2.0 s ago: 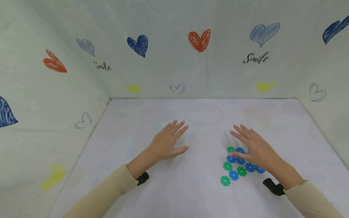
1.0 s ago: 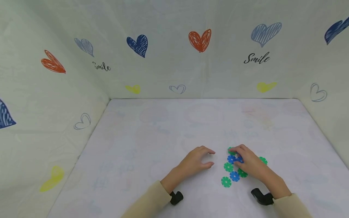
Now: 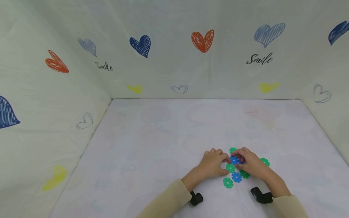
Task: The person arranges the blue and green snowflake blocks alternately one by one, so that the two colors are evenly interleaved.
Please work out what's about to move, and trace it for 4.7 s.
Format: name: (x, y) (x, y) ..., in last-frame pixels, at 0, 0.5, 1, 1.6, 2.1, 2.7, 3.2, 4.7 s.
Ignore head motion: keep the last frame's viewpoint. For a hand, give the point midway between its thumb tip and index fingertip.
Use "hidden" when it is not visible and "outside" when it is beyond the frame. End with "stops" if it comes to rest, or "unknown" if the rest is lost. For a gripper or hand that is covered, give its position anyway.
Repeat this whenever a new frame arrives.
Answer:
green snowflake block: (231, 168) (230, 169) (230, 169) (231, 169) (231, 168) (227, 164) (208, 147) (165, 130)
left hand: (230, 170) (230, 172) (229, 172) (230, 171) (231, 171) (228, 167) (208, 148) (163, 130)

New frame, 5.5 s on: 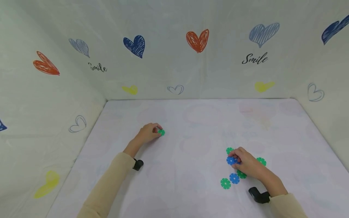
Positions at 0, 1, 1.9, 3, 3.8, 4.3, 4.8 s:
blue snowflake block: (231, 160) (231, 160) (231, 161) (189, 141) (171, 134) stops
right hand: (230, 164) (230, 164) (230, 164) (188, 143) (169, 136) (167, 134) (167, 134)

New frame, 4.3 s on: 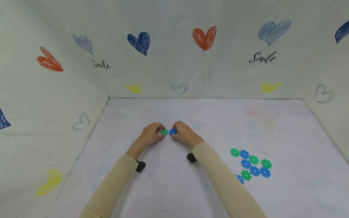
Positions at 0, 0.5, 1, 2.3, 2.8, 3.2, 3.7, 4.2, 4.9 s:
right hand: (171, 133) (170, 133) (170, 133) (170, 133) (174, 133) (185, 133) (214, 140) (234, 149) (235, 154)

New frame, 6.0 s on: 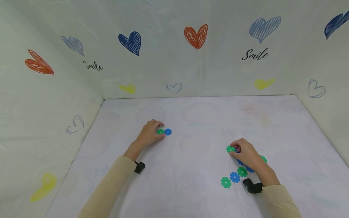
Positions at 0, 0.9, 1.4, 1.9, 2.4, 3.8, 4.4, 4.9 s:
green snowflake block: (231, 150) (231, 149) (231, 149) (231, 149) (231, 149) (179, 133) (176, 131) (176, 131)
right hand: (231, 152) (231, 151) (231, 152) (230, 152) (230, 151) (178, 131) (174, 130) (174, 130)

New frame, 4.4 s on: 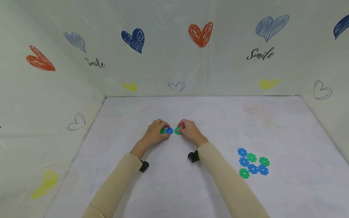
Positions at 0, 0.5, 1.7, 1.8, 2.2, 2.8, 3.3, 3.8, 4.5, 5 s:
right hand: (176, 129) (176, 130) (175, 131) (175, 131) (175, 131) (175, 131) (175, 131) (176, 130) (208, 140) (234, 143)

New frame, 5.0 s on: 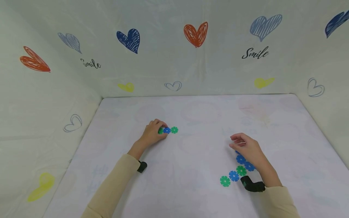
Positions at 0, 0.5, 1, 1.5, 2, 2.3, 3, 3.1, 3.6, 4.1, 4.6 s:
right hand: (230, 142) (240, 149) stops

